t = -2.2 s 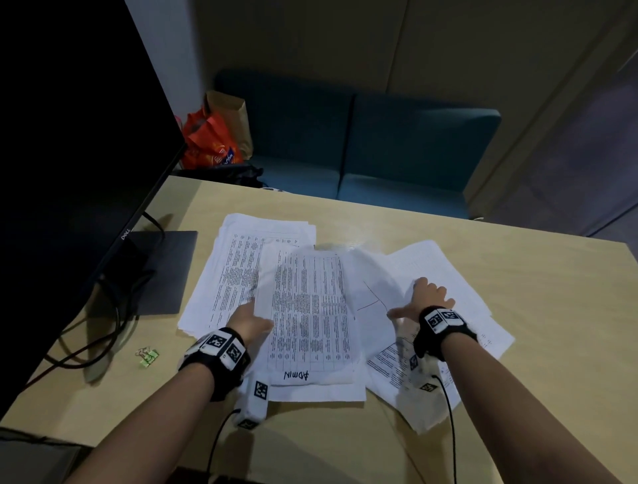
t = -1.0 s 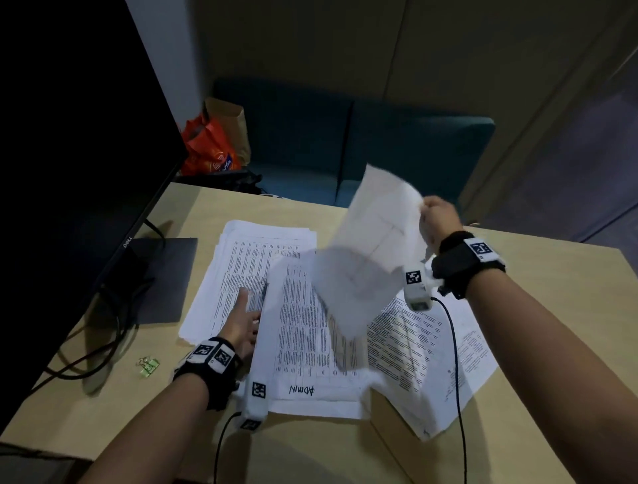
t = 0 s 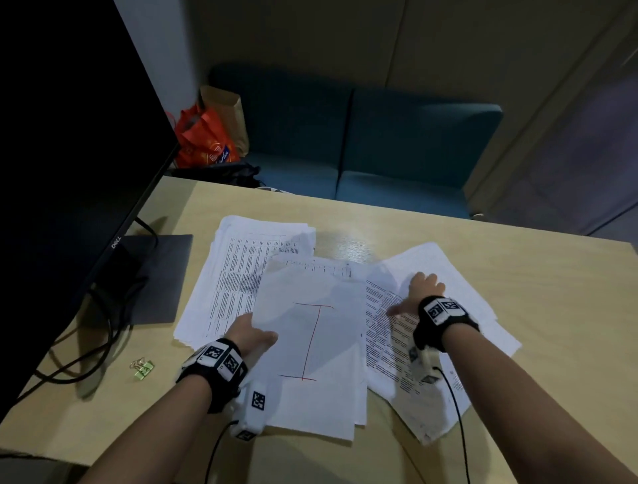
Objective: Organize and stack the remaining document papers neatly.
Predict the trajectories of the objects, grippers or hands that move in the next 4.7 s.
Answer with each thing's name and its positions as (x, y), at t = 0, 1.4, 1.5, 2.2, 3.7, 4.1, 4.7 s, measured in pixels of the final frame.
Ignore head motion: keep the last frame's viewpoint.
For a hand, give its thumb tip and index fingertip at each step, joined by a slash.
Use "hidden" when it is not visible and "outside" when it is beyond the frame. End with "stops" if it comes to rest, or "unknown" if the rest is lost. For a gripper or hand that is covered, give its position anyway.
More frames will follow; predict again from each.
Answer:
gathered stack of documents: (311, 344) (322, 336) (323, 336) (320, 338) (326, 337) (328, 337) (332, 359)
sheet with printed table: (401, 344) (333, 351) (335, 352) (335, 355) hidden hidden hidden
form sheet marked H.R.: (439, 279) (439, 279) (438, 310) (433, 302) (335, 345) (336, 346) (339, 391)
sheet marked TASKLIST: hidden (508, 404) (508, 404) (508, 404) (439, 351) (436, 302) (369, 283)
left hand: (275, 338)/(273, 330) (286, 337)/(278, 322) (286, 337)/(278, 322) (282, 337)/(276, 321) (282, 338)/(279, 322) (282, 339)/(281, 323) (262, 290)/(284, 314)
right hand: (387, 312)/(419, 279) (390, 316)/(403, 316) (426, 321)/(462, 323) (455, 305)/(476, 290) (458, 344)/(507, 358) (471, 274)/(467, 270) (417, 255)/(410, 249)

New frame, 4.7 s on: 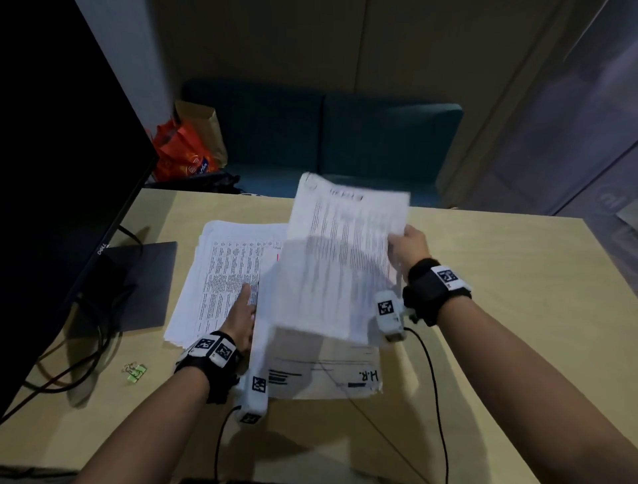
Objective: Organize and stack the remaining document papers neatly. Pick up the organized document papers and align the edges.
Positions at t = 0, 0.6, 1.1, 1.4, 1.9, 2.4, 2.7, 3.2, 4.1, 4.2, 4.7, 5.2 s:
gathered stack of documents: (319, 344) (324, 320) (339, 210) (332, 235) (337, 229) (321, 226) (266, 257) (241, 282) (289, 227) (293, 226) (302, 241) (304, 256)
sheet marked TASKLIST: (341, 259) (326, 326) hidden hidden hidden hidden hidden hidden hidden hidden hidden hidden
left hand: (247, 285)/(271, 308) (287, 312)/(288, 292) (293, 245)/(277, 234) (302, 266)/(279, 252) (285, 267)/(280, 259) (279, 258)/(269, 248) (225, 262)/(218, 248) (203, 292)/(184, 282) (239, 250)/(236, 231) (248, 245)/(237, 230) (266, 205)/(238, 185) (230, 182)/(240, 218)
right hand: (389, 240)/(383, 235) (371, 298)/(382, 287) (390, 222)/(392, 198) (371, 269)/(384, 238) (365, 256)/(367, 241) (358, 259)/(358, 234) (307, 259)/(313, 241) (288, 279)/(291, 275) (336, 249)/(330, 226) (343, 244)/(339, 217) (360, 171)/(358, 183) (374, 174)/(358, 203)

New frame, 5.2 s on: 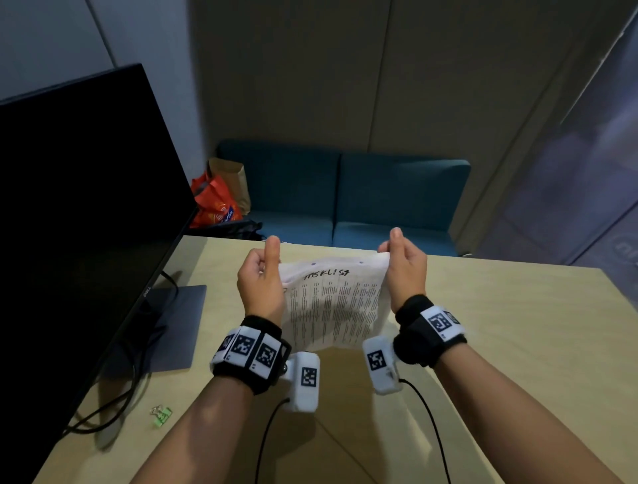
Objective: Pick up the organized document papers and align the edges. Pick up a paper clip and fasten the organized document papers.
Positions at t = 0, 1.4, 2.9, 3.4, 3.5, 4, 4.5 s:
gathered stack of documents: (334, 302) (331, 293) (327, 292) (325, 284) (325, 289) (320, 298) (332, 311)
left hand: (271, 236)/(277, 267) (299, 294)/(283, 273) (306, 311)/(280, 302) (291, 313)/(283, 300) (291, 316)/(281, 302) (288, 322)/(256, 302) (323, 292)/(316, 288)
right hand: (396, 230)/(383, 254) (376, 305)/(377, 276) (371, 316)/(367, 300) (371, 309)/(363, 294) (373, 309)/(368, 301) (363, 293)/(360, 295) (344, 296)/(345, 291)

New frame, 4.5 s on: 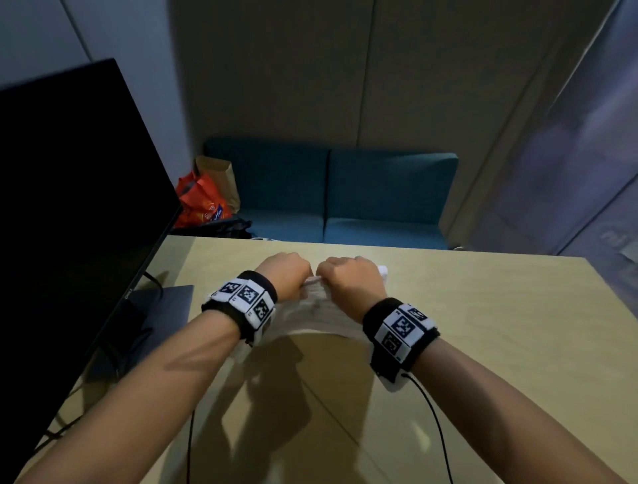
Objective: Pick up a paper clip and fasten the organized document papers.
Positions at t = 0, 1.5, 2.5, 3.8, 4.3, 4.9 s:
gathered stack of documents: (317, 307) outside outside (314, 353) (301, 362) (298, 368)
green binder clip: hidden hidden hidden (341, 264) (343, 266) (335, 277)
left hand: (308, 288)/(300, 285) (140, 447)/(138, 448) (113, 478)/(108, 477) (298, 288)/(296, 287) (302, 294)/(289, 303) (302, 298)/(282, 305)
right hand: (329, 292)/(329, 287) (193, 387)/(187, 395) (134, 413)/(133, 414) (334, 266)/(336, 267) (339, 269)/(333, 255) (347, 274)/(335, 266)

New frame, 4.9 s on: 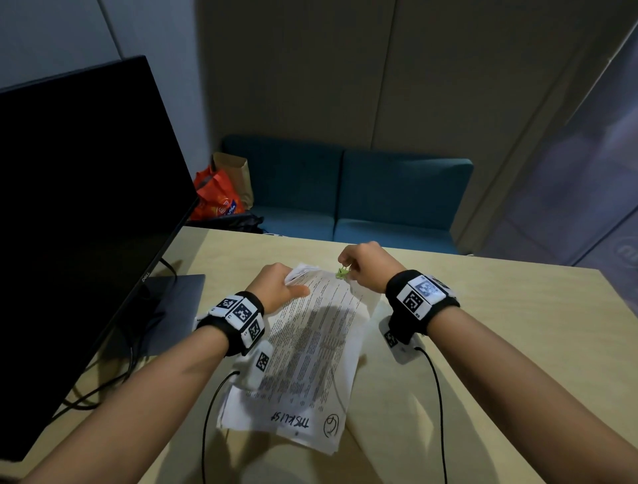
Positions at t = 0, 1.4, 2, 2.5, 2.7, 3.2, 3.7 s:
gathered stack of documents: (302, 357) (302, 352) (303, 289) (292, 315) (289, 313) (262, 290) (258, 285)
green binder clip: (343, 271) (342, 277) (291, 213) (294, 260) (291, 259) (263, 239) (259, 237)
left hand: (309, 290)/(290, 295) (309, 287)/(293, 294) (263, 239)/(264, 230) (266, 345)/(234, 305) (266, 353)/(240, 318) (235, 322)/(221, 301) (233, 313)/(214, 290)
right hand: (354, 270)/(343, 262) (350, 277)/(345, 270) (347, 303)/(342, 295) (326, 319)/(342, 319) (330, 327)/(334, 324) (289, 313)/(297, 307) (298, 297)/(308, 285)

